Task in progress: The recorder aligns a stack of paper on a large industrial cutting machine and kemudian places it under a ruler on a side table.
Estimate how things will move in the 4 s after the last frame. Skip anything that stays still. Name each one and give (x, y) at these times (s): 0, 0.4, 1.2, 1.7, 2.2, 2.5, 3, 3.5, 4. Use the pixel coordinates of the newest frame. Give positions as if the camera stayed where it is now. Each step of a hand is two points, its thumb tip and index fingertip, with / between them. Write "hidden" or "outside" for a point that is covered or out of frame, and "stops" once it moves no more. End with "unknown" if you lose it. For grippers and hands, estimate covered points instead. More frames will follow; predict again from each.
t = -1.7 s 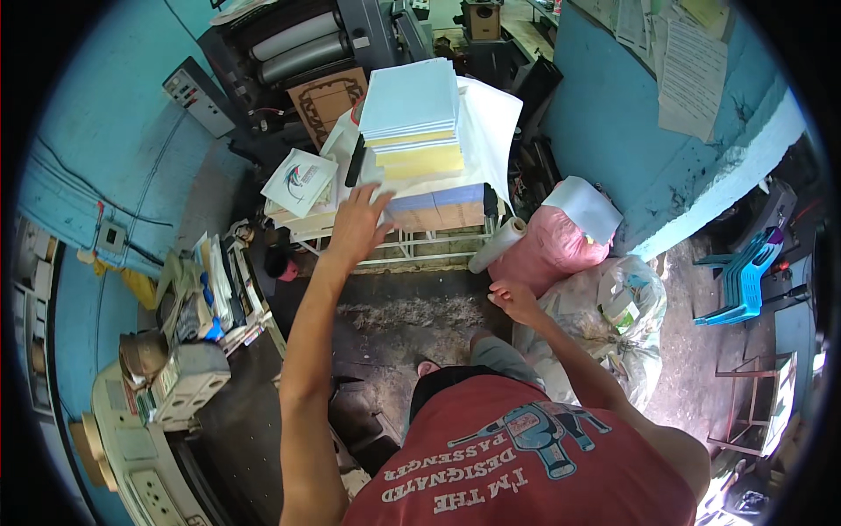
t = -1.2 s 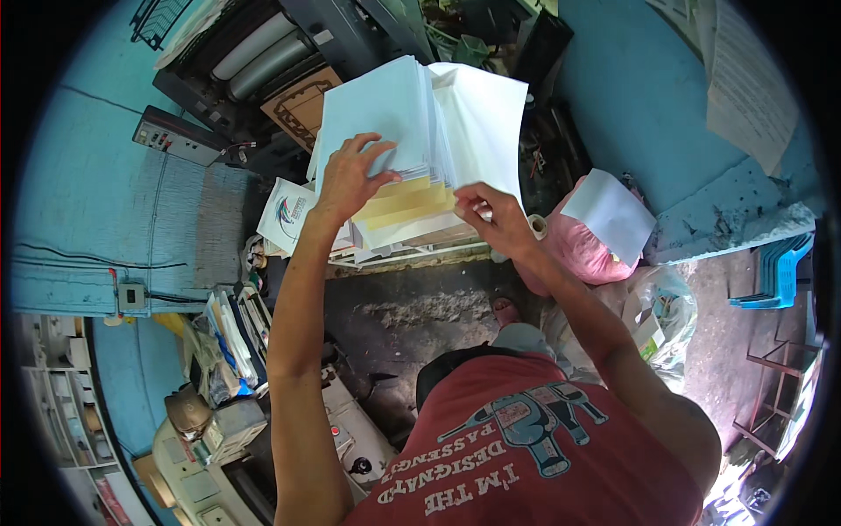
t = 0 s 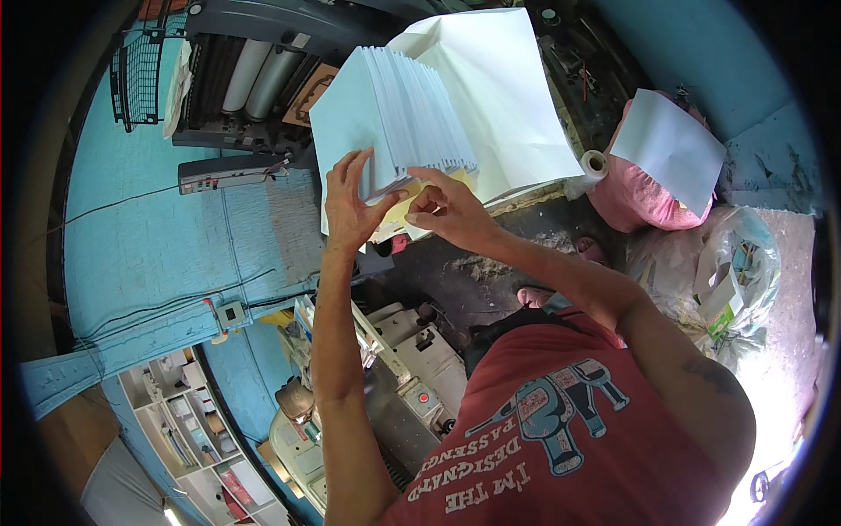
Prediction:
stack of light blue paper: (352, 118) (350, 114) (354, 138) (359, 149) (403, 365) (444, 420) (454, 452) (449, 460) (444, 454)
left hand: (403, 194)/(373, 150) (385, 176)/(362, 145) (354, 214)/(370, 204) (328, 226)/(359, 196) (376, 414)/(375, 396) (434, 462)/(434, 451) (464, 474)/(470, 469) (454, 473)/(459, 482) (447, 470)/(459, 472)
right hand: (413, 220)/(407, 173) (397, 216)/(384, 178) (335, 112)/(360, 138) (352, 188)/(352, 159) (461, 267)/(425, 306) (426, 389)/(432, 383) (431, 443)/(430, 436) (437, 456)/(435, 446) (420, 450)/(426, 438)

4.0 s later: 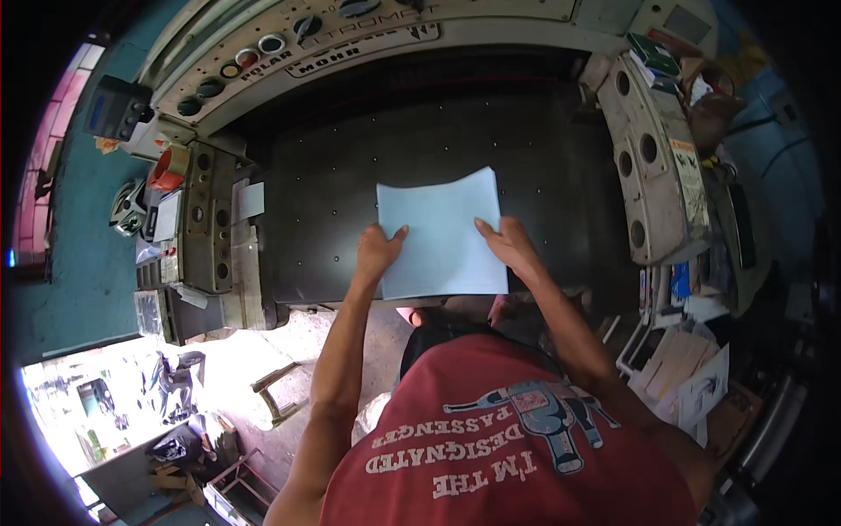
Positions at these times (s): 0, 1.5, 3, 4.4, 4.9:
stack of light blue paper: (442, 238) (423, 203) (428, 222) (433, 202) (435, 220)
left hand: (409, 235)/(394, 238) (373, 214)/(358, 194) (390, 202)/(392, 206) (383, 234)/(352, 193) (392, 223)/(359, 185)
right hand: (476, 224)/(486, 230) (479, 208)/(490, 186) (479, 222)/(489, 197) (505, 218)/(523, 178) (497, 217)/(512, 186)

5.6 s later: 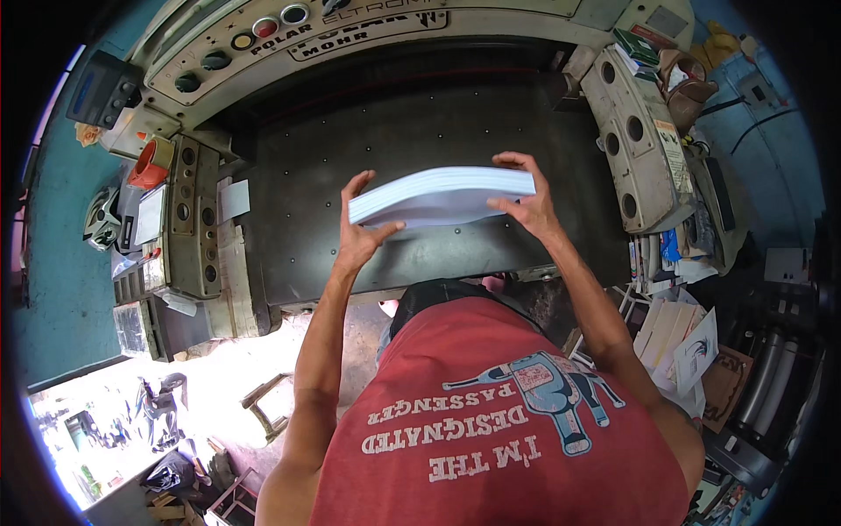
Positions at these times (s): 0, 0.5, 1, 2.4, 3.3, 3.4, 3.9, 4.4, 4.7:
stack of light blue paper: (442, 199) (413, 166) (427, 187) (432, 192) (431, 177) (435, 185) (433, 198) (411, 161) (417, 197)
left hand: (402, 219)/(367, 175) (302, 114)/(275, 123) (422, 222)/(424, 233) (402, 181)/(390, 185) (401, 190)/(379, 176) (400, 194)/(370, 178) (411, 221)/(388, 202) (379, 187)/(373, 189) (401, 215)/(397, 219)
right hand: (490, 191)/(500, 169) (465, 174)/(465, 165) (462, 199)/(465, 195) (456, 165)/(459, 161) (464, 176)/(477, 152) (477, 178)/(491, 150) (461, 205)/(468, 177) (562, 163)/(509, 148) (474, 213)/(456, 215)

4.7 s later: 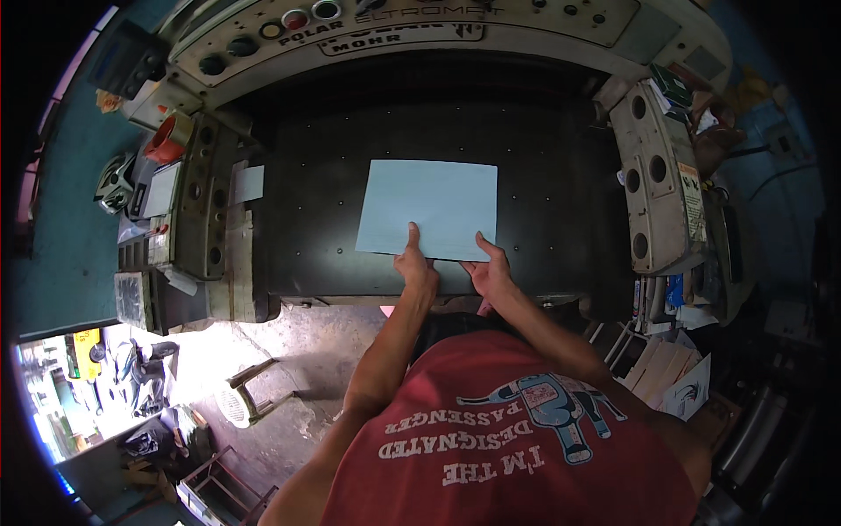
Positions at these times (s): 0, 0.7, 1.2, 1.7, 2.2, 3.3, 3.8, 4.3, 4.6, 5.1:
stack of light blue paper: (430, 208) (465, 178) (460, 208) (460, 223) (483, 183) (480, 219) (458, 179) (461, 205) (440, 212) (456, 217)
left hand: (411, 224)/(407, 226) (437, 216)/(430, 218) (428, 198)/(437, 218) (438, 182)/(431, 190) (444, 175)/(435, 167) (444, 228)/(428, 201) (327, 178)/(382, 181) (422, 223)/(417, 219) (405, 209)/(395, 209) (417, 194)/(409, 200)
right hand: (484, 231)/(466, 230) (524, 172)/(514, 179) (494, 246)/(514, 223) (491, 209)/(505, 192) (526, 194)/(535, 175) (512, 224)/(529, 197) (510, 179)/(509, 167) (518, 204)/(517, 204) (496, 225)/(509, 205) (502, 204)/(513, 190)

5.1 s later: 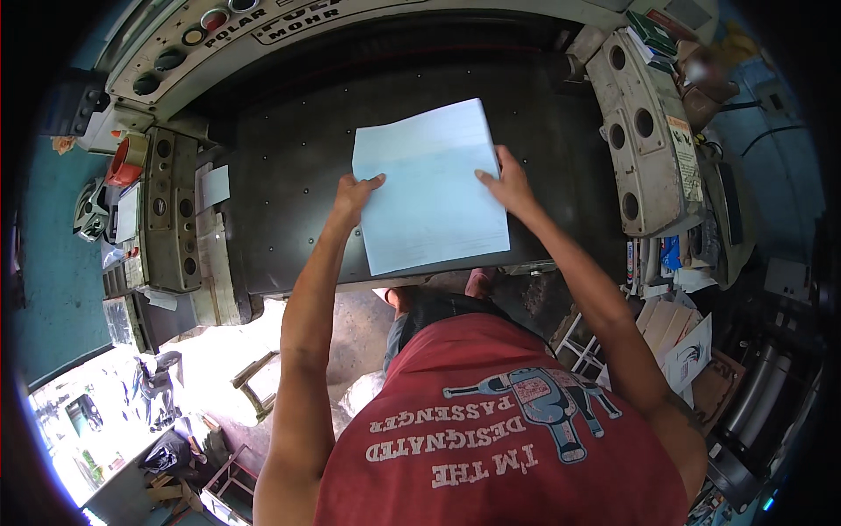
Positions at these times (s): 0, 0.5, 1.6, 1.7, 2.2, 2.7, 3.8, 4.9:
stack of light blue paper: (428, 191) (427, 157) (425, 194) (416, 179) (428, 187) (443, 187) (423, 153) (429, 195)
left hand: (384, 171)/(379, 178) (367, 176)/(350, 160) (376, 199)/(359, 184) (362, 155)/(346, 130) (403, 192)/(404, 195) (412, 199)/(392, 200) (377, 186)/(349, 164) (393, 208)/(358, 173)
right hand: (477, 172)/(488, 155) (502, 173)/(516, 147) (481, 199)/(490, 179) (478, 184)/(486, 166) (472, 201)/(486, 188) (467, 174)/(471, 170) (477, 174)/(492, 146) (464, 201)/(469, 180)

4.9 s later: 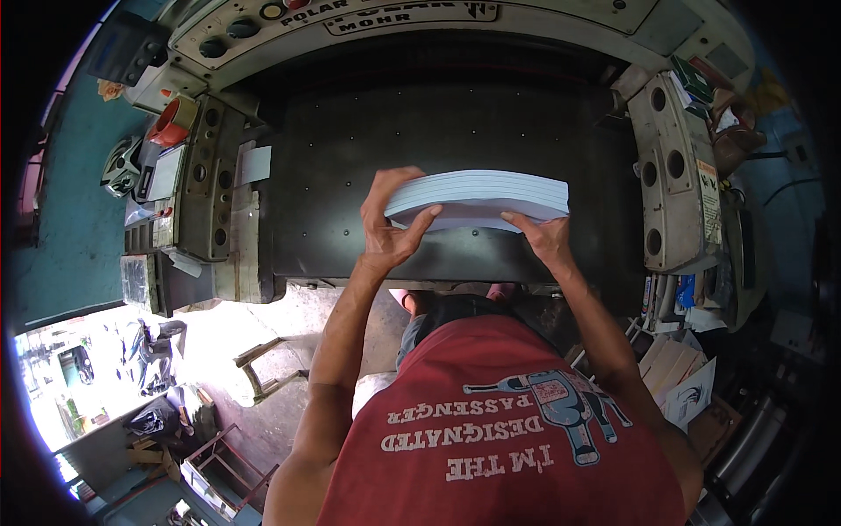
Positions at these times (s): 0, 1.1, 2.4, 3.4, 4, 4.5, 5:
stack of light blue paper: (476, 203) (473, 202) (407, 215) stops
left hand: (441, 209)/(416, 170) (442, 205)/(415, 171) (452, 250)/(435, 226) (437, 246)/(427, 225) (426, 240)/(416, 238) (417, 233)/(411, 240) (449, 249)/(436, 222)
right hand: (506, 214)/(513, 195) (504, 215)/(511, 194) (480, 245)/(452, 238) (466, 217)/(447, 222) (468, 218)/(447, 224) (469, 221)/(453, 221) (463, 219)/(457, 228)

